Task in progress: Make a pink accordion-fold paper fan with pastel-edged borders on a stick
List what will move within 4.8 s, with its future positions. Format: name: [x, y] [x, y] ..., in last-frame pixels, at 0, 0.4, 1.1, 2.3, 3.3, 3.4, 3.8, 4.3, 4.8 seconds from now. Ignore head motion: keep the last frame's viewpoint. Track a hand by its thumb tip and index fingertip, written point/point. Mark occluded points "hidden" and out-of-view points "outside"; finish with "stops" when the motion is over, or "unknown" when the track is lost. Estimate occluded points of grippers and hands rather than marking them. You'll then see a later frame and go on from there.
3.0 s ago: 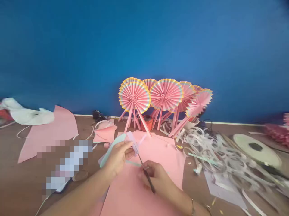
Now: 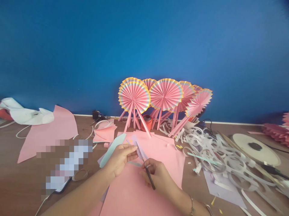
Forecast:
black-handled scissors: [146, 169] [145, 169] [146, 168] [178, 150] stops
pink sheet with pastel border: [135, 193] [135, 193] [135, 193] [135, 193] [157, 199] [154, 198] stops
long lavender paper strip: [143, 153] [143, 153] [143, 153] [143, 153] [143, 153] [145, 157] [143, 167] [140, 172] [140, 171]
short lavender paper strip: [137, 148] [137, 149] [140, 153] [131, 147] stops
left hand: [139, 146]/[138, 149] [136, 142]/[134, 147] [139, 147]/[138, 151] [114, 150]/[112, 157] [144, 199]/[149, 190] [134, 165]/[137, 161] [137, 159]/[135, 164] [131, 164]/[131, 168] [127, 168]/[128, 173]
right hand: [139, 173]/[143, 171] [138, 174]/[142, 171] [137, 174]/[144, 171] [185, 155]/[178, 150] [157, 156]/[152, 158] [157, 157]/[153, 163] [157, 164]/[154, 171] [155, 171]/[152, 176] [154, 171]/[150, 172]

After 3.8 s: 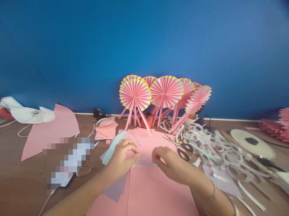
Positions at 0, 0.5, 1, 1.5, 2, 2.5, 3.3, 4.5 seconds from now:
long lavender paper strip: [146, 160] [143, 165] [142, 165] [142, 164] [142, 164] [141, 165] [141, 165] [145, 166]
left hand: [139, 154]/[138, 159] [134, 160]/[134, 163] [129, 164]/[130, 168] [128, 165]/[130, 169] [128, 164]/[130, 168] [128, 163]/[130, 168] [128, 164]/[131, 167] [148, 192]/[152, 179]
right hand: [159, 159]/[156, 165] [156, 165]/[154, 170] [155, 165]/[152, 167] [155, 167]/[152, 167] [155, 166]/[152, 167] [156, 166]/[151, 167] [155, 166]/[151, 167] [145, 145]/[142, 147]

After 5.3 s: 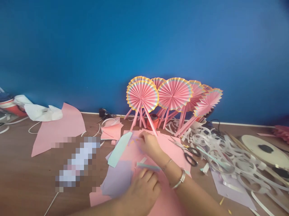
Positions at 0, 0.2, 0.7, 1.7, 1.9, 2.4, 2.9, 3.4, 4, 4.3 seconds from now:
narrow lavender paper strip: [139, 139] [149, 144] [163, 171] [164, 171] [165, 170] [168, 171] stops
short lavender paper strip: [137, 146] [137, 146] [137, 146] [137, 146] [137, 146] [137, 146] [137, 146] [137, 146] [137, 142] [139, 140]
left hand: [156, 193]/[157, 187] [155, 194]/[156, 186] [153, 189]/[155, 189] [156, 190]/[158, 187] [156, 191]/[157, 186] [157, 192]/[158, 186] [156, 193]/[157, 186] [158, 192]/[158, 187] [164, 197]/[169, 186] [163, 199]/[165, 189]
right hand: [142, 139]/[139, 138] [155, 144]/[149, 144] [171, 170]/[166, 165] [172, 171]/[165, 165] [175, 174]/[166, 166] [181, 174]/[172, 166] [183, 174]/[174, 166] [189, 168]/[182, 166] [136, 142]/[136, 143] [144, 141]/[141, 142]

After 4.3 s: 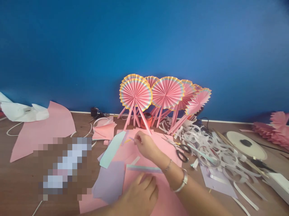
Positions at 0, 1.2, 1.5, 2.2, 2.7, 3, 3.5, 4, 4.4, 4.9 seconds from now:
pink sheet with pastel border: [162, 197] [162, 197] [162, 197] [162, 197] [162, 197] [160, 194] [157, 190] [159, 196] stops
short lavender paper strip: [132, 139] [168, 166] [168, 166] [167, 166] [168, 166] [166, 166] [161, 159] [166, 163] stops
left hand: [155, 196]/[158, 186] [162, 194]/[166, 182] [161, 194]/[166, 181] [161, 195]/[167, 183] [162, 191]/[164, 184] [161, 168]/[163, 162] [155, 159]/[155, 165] [159, 165]/[161, 172] [158, 166]/[161, 172] [159, 168]/[163, 173]
right hand: [138, 140]/[134, 141] [177, 163]/[173, 164] [176, 163]/[172, 164] [176, 165]/[171, 163] [175, 166]/[171, 164] [176, 165]/[176, 170] [191, 150]/[188, 153] [177, 164]/[176, 168] stops

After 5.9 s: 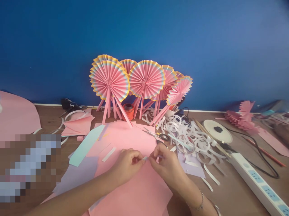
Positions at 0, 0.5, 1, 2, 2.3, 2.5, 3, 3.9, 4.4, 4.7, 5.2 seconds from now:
pink sheet with pastel border: [135, 194] [135, 194] [134, 195] [141, 172] [133, 173] stops
thin white tape roll: hidden hidden hidden hidden hidden hidden [189, 129] [171, 121] [173, 115] stops
left hand: [143, 160]/[143, 167] [144, 161]/[142, 168] [143, 161]/[143, 167] [109, 157]/[113, 142] [124, 183]/[134, 174] [124, 184]/[132, 175] [124, 185]/[133, 177] [158, 146]/[155, 130] [173, 135]/[166, 122] [172, 127]/[170, 129] [162, 129]/[167, 126]
right hand: [152, 159]/[153, 159] [154, 156]/[149, 151] [153, 159]/[150, 164] [155, 147]/[146, 144] [139, 147]/[131, 143] [168, 133]/[162, 134] [187, 129]/[182, 129] [172, 121]/[171, 120] [185, 115]/[184, 113] [186, 115]/[181, 114] [188, 116]/[184, 113]

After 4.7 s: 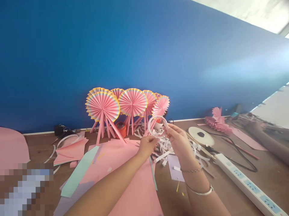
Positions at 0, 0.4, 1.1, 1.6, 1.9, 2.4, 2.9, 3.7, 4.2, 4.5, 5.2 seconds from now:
thin white tape roll: [158, 127] [157, 128] [155, 139] [151, 141] [150, 144] [132, 142] [128, 149] [143, 148] [146, 151] stops
left hand: [160, 138]/[160, 141] [151, 141]/[155, 138] [136, 131]/[138, 134] [135, 130]/[141, 122] [140, 141]/[147, 136] [126, 132]/[124, 136] [121, 139]/[117, 143] unknown
right hand: [166, 126]/[163, 126] [166, 127]/[164, 125] [160, 132]/[158, 132] [157, 135]/[154, 135] [154, 136]/[153, 139] [149, 144]/[145, 142] [151, 152]/[148, 154] [146, 155]/[146, 162] [151, 159]/[145, 161] stops

